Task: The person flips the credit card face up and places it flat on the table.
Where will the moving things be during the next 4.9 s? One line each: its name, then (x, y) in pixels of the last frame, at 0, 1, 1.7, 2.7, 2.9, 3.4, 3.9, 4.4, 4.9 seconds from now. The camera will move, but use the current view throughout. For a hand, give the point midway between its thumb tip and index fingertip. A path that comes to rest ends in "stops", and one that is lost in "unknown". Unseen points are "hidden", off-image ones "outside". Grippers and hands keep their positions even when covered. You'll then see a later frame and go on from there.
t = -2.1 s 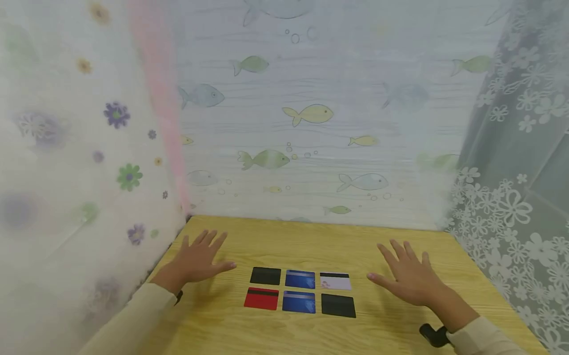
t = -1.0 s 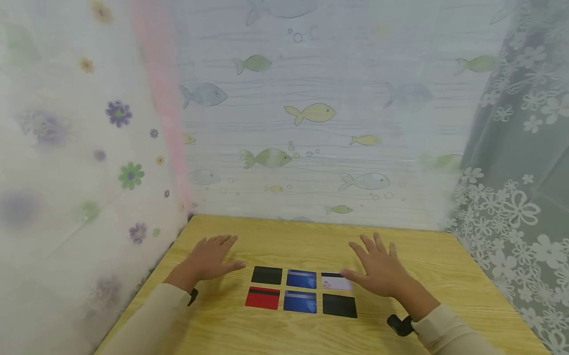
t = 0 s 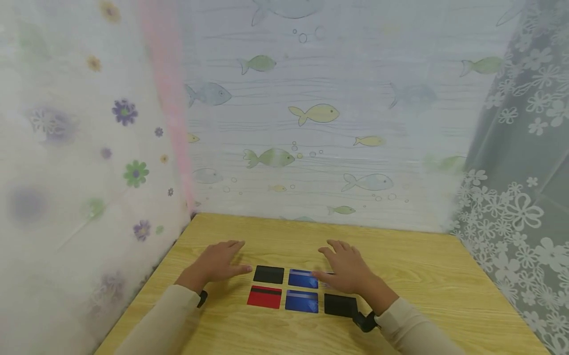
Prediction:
left hand: (246, 255) (253, 265) (255, 268) (256, 275) (256, 273) (256, 273) (256, 272) stops
right hand: (312, 262) (292, 269) (278, 274) (277, 276) (276, 276) (277, 276) (277, 276) (276, 277) (272, 272)

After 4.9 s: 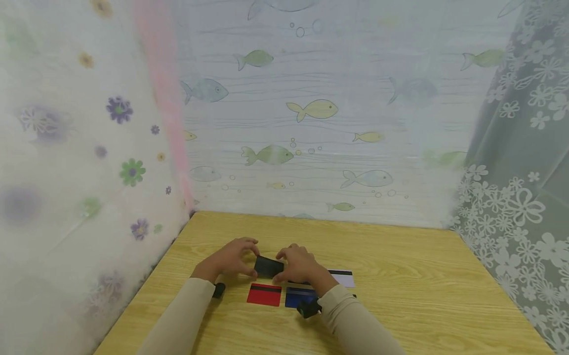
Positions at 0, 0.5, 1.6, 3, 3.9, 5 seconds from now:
black VIP credit card: (269, 267) (271, 263) (270, 255) (265, 254) (268, 265) (269, 271)
left hand: (257, 266) (260, 261) (260, 253) (258, 262) (255, 266) (256, 269)
right hand: (272, 270) (266, 268) (263, 254) (264, 250) (275, 266) (277, 272)

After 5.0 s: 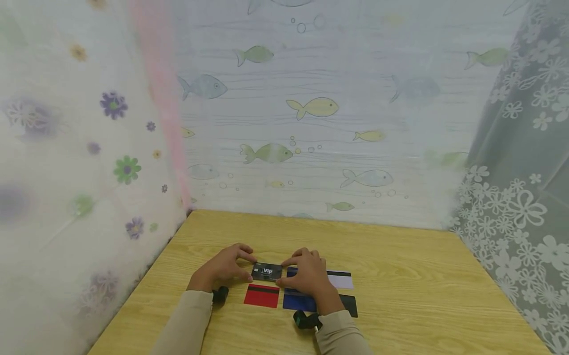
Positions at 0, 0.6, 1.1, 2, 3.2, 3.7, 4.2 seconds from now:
left hand: (253, 270) (253, 270) (253, 270) (253, 270) (282, 265) (291, 271) (288, 274)
right hand: (275, 273) (275, 273) (275, 273) (276, 273) (305, 273) (315, 274) (313, 275)

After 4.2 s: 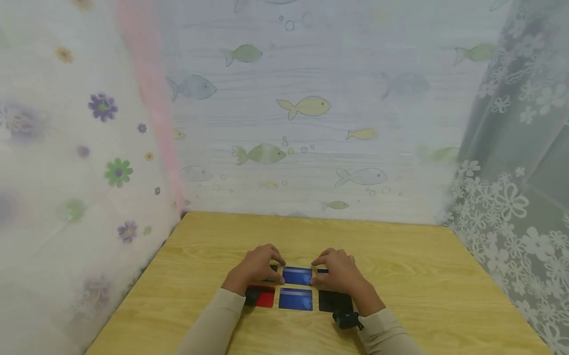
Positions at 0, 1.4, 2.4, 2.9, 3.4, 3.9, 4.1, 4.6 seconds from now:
blue VIP credit card: (297, 276) (296, 276) (296, 276) (296, 274) (296, 271) (299, 268) stops
left hand: (283, 274) (283, 275) (282, 275) (283, 273) (283, 269) (287, 265) (289, 264) (292, 262)
right hand: (308, 274) (305, 277) (306, 276) (305, 274) (302, 272) (297, 269) stops

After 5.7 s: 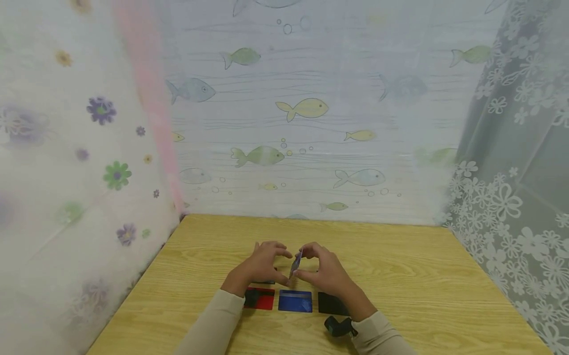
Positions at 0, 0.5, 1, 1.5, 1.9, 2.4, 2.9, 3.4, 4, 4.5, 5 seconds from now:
blue VIP credit card: (295, 264) (297, 262) (299, 265) (297, 271) (296, 275) (296, 276) (296, 277) (296, 278) (297, 278) (300, 282) (300, 282)
left hand: (289, 270) (290, 272) (287, 271) (284, 273) (283, 275) (283, 276) (282, 277) (283, 277) (283, 276) (298, 269) (317, 277)
right hand: (295, 261) (297, 260) (302, 264) (303, 272) (303, 276) (303, 277) (303, 277) (303, 277) (303, 277) (320, 269) (339, 275)

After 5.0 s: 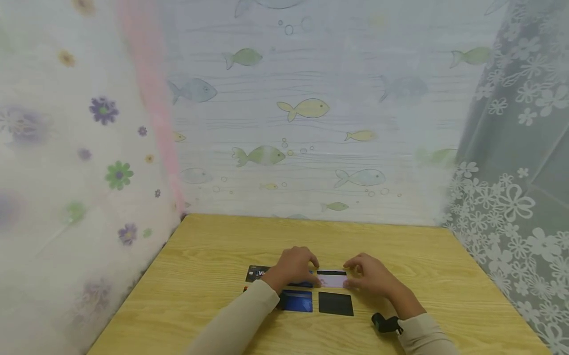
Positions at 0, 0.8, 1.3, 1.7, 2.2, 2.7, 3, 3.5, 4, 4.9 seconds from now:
pale pink credit card: (333, 279) (333, 280) (333, 281) (333, 281) (334, 280) (334, 275) (334, 272) (333, 270) (331, 269) (330, 263)
left hand: (318, 277) (319, 281) (319, 280) (320, 281) (321, 277) (323, 269) (326, 265) (329, 262) (331, 261) (330, 270)
right hand: (340, 275) (341, 281) (342, 282) (341, 282) (341, 282) (339, 282) (337, 282) (330, 274) (328, 267) (330, 257)

